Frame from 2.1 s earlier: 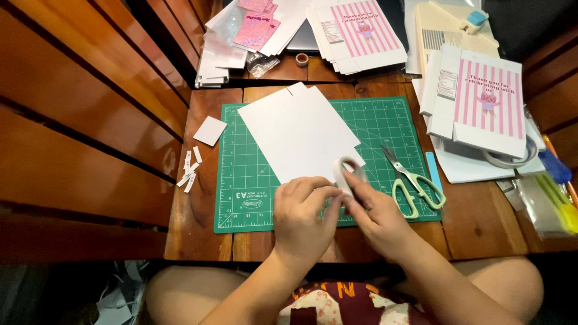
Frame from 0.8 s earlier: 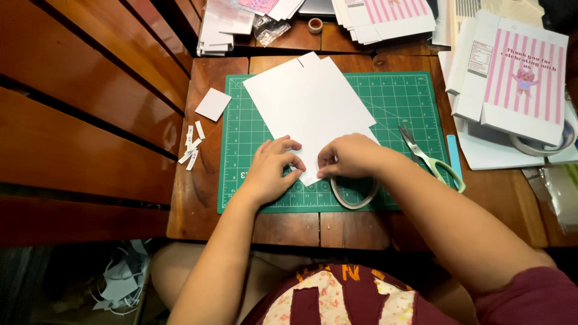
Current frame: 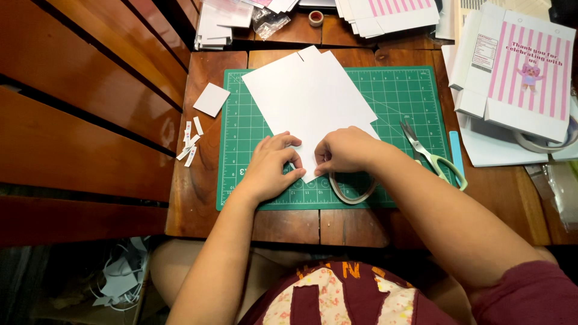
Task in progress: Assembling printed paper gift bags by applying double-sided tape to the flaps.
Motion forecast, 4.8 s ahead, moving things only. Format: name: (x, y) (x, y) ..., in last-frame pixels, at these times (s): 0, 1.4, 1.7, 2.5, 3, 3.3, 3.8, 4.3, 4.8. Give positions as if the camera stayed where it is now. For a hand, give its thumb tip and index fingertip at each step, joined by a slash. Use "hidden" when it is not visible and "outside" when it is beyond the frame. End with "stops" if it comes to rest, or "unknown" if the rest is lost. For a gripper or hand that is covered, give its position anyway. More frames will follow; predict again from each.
double-sided tape roll: (352, 185) (379, 169) (392, 154) (405, 138) (406, 138) (407, 137) (393, 139) (378, 140) (367, 140)
left hand: (305, 175)/(298, 170) (309, 182)/(301, 171) (309, 181)/(301, 171) (310, 182)/(303, 171) (312, 180)/(304, 170) (328, 170)/(315, 156) (355, 157)/(337, 132) (354, 159)/(336, 136) (354, 159)/(352, 149)
right hand: (318, 172)/(324, 169) (340, 158)/(342, 163) (357, 153)/(361, 153) (353, 153)/(364, 149) (354, 153)/(367, 142) (352, 153)/(369, 137) (350, 135)/(372, 133) (354, 119)/(364, 121) (375, 129)/(375, 117)

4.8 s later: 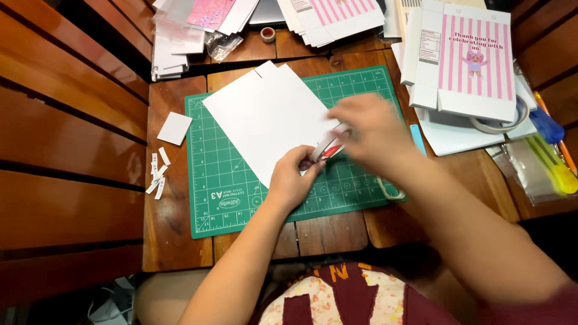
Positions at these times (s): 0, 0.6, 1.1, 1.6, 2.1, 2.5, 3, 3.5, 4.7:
double-sided tape roll: (330, 146) (321, 141) (320, 140) (320, 138) (320, 138) (283, 128) (244, 135) (252, 137) (249, 141)
green-handled scissors: (388, 183) (386, 163) (367, 189) (360, 187) (360, 187) (391, 161) (399, 161) stops
pink-striped flat gift bag with white back: (270, 124) (270, 124) (270, 124) (270, 124) (270, 124) (270, 124) (270, 124) (277, 125) outside
left hand: (322, 166)/(319, 156) (319, 163)/(314, 158) (317, 159)/(311, 156) (317, 159)/(312, 156) (317, 160)/(312, 156) (290, 150)/(286, 144) (253, 155)/(249, 151) (259, 156)/(254, 152) (260, 162)/(260, 158)
right hand: (334, 136)/(331, 124) (392, 186)/(388, 163) (367, 213)/(371, 185) (357, 205)/(361, 180) (360, 203)/(359, 181) (383, 180)/(393, 155) (284, 213)/(286, 185) (332, 142)/(346, 133) outside

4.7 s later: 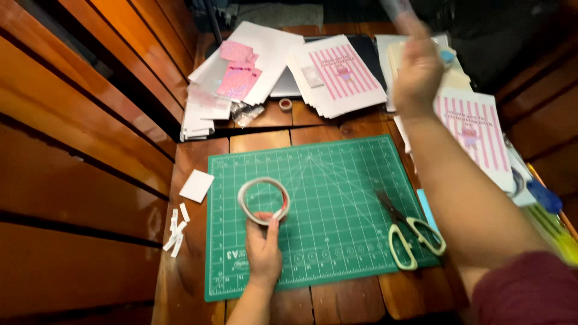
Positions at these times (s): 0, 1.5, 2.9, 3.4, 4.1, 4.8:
double-sided tape roll: (264, 200) (269, 199) (267, 225) (313, 212) (334, 213) (329, 261)
pink-striped flat gift bag with white back: (397, 11) (334, 87) stops
pink-striped flat gift bag with white back: (470, 135) (460, 133) (286, 183) (282, 184) stops
left hand: (274, 221)/(273, 217) (276, 218)/(275, 215) (270, 245)/(280, 236) (300, 234)/(302, 232) (316, 235)/(313, 240) (273, 243)/(271, 240)
right hand: (412, 43)/(412, 21) (463, 180)/(459, 159) (301, 256)/(294, 230) (323, 231)/(316, 223) (328, 226)/(323, 211) (296, 261)/(304, 258)

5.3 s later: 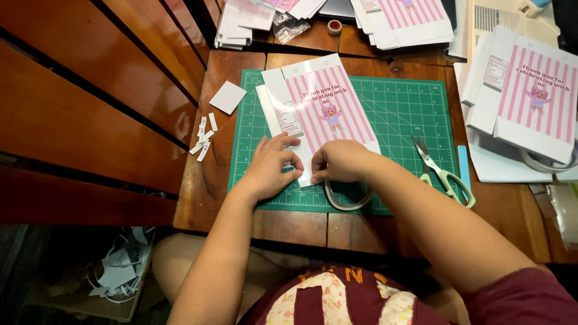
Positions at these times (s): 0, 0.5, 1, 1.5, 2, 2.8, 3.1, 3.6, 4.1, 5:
double-sided tape roll: (349, 190) (346, 188) (345, 187) (346, 187) (348, 188) hidden hidden hidden hidden (349, 148)
left hand: (301, 176)/(300, 172) (303, 179)/(298, 173) (303, 183)/(298, 174) (305, 188)/(300, 174) (304, 187)/(298, 173) (305, 187)/(299, 174) (313, 184)/(303, 173) (321, 180)/(305, 166) (334, 173)/(324, 163) (339, 169)/(334, 162)
right hand: (314, 183)/(319, 178) (313, 182)/(317, 177) (312, 181)/(315, 177) (312, 182)/(315, 178) (316, 172)/(322, 173) (323, 170)/(335, 163) (325, 165)/(334, 163) (325, 172)/(343, 166) (360, 156)/(366, 153) (432, 200)/(437, 178)

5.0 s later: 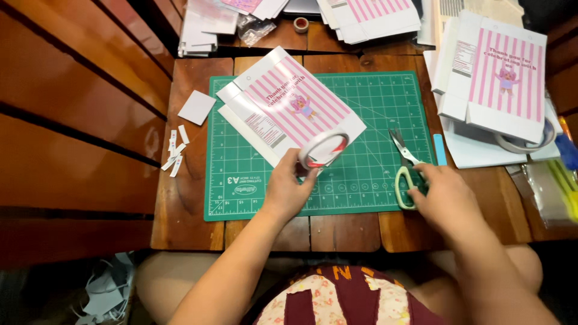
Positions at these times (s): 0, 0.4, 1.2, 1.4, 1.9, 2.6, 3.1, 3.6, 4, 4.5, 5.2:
double-sided tape roll: (323, 149) (314, 147) (319, 146) (320, 146) (320, 146) (290, 131) (280, 128) (279, 130) (280, 130) (270, 126) (216, 136)
green-handled scissors: (411, 169) (414, 172) (363, 196) (362, 195) (362, 194) (403, 166) (420, 162) stops
pink-striped flat gift bag with white back: (291, 108) (295, 109) (295, 109) (295, 109) (295, 109) (295, 109) (295, 109) (295, 109) (292, 111) (305, 94) (295, 120)
left hand: (316, 170)/(309, 164) (315, 172)/(303, 166) (318, 171)/(306, 163) (318, 171)/(308, 163) (318, 171)/(307, 163) (293, 154)/(284, 149) (280, 150)/(272, 147) (279, 150)/(271, 148) (280, 150)/(272, 148) (274, 147)/(265, 144) (231, 159)/(213, 150)
right hand: (412, 192)/(416, 169) (416, 200)/(416, 171) (362, 216)/(364, 190) (359, 214)/(361, 189) (359, 212)/(359, 188) (392, 185)/(402, 159) (312, 200)/(307, 181) (310, 204)/(310, 181) (344, 126)/(362, 108) (354, 98)/(365, 93) (279, 193)/(278, 174)

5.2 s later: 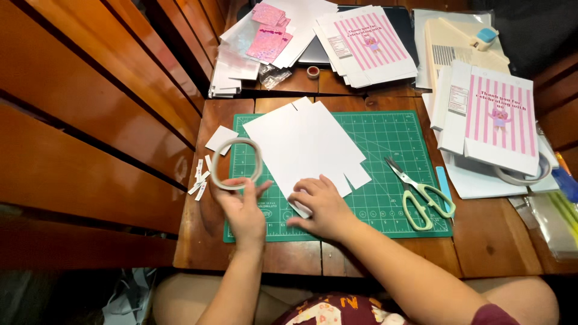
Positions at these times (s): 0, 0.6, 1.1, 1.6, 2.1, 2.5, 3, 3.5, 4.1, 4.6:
double-sided tape roll: (237, 163) (327, 166) (338, 169) (363, 179) (359, 213) (348, 215) stops
left hand: (248, 184)/(233, 176) (319, 198)/(293, 172) (329, 186)/(326, 184) (325, 188)/(322, 189) (294, 198)/(297, 193) (298, 207)/(297, 203) (302, 212)/(297, 204) (303, 217)/(297, 203) stops
right hand: (290, 217)/(290, 200) (326, 178)/(315, 176) (336, 185)/(330, 177) (342, 177)/(343, 174) (327, 213)/(333, 212) (312, 208)/(318, 205) stops

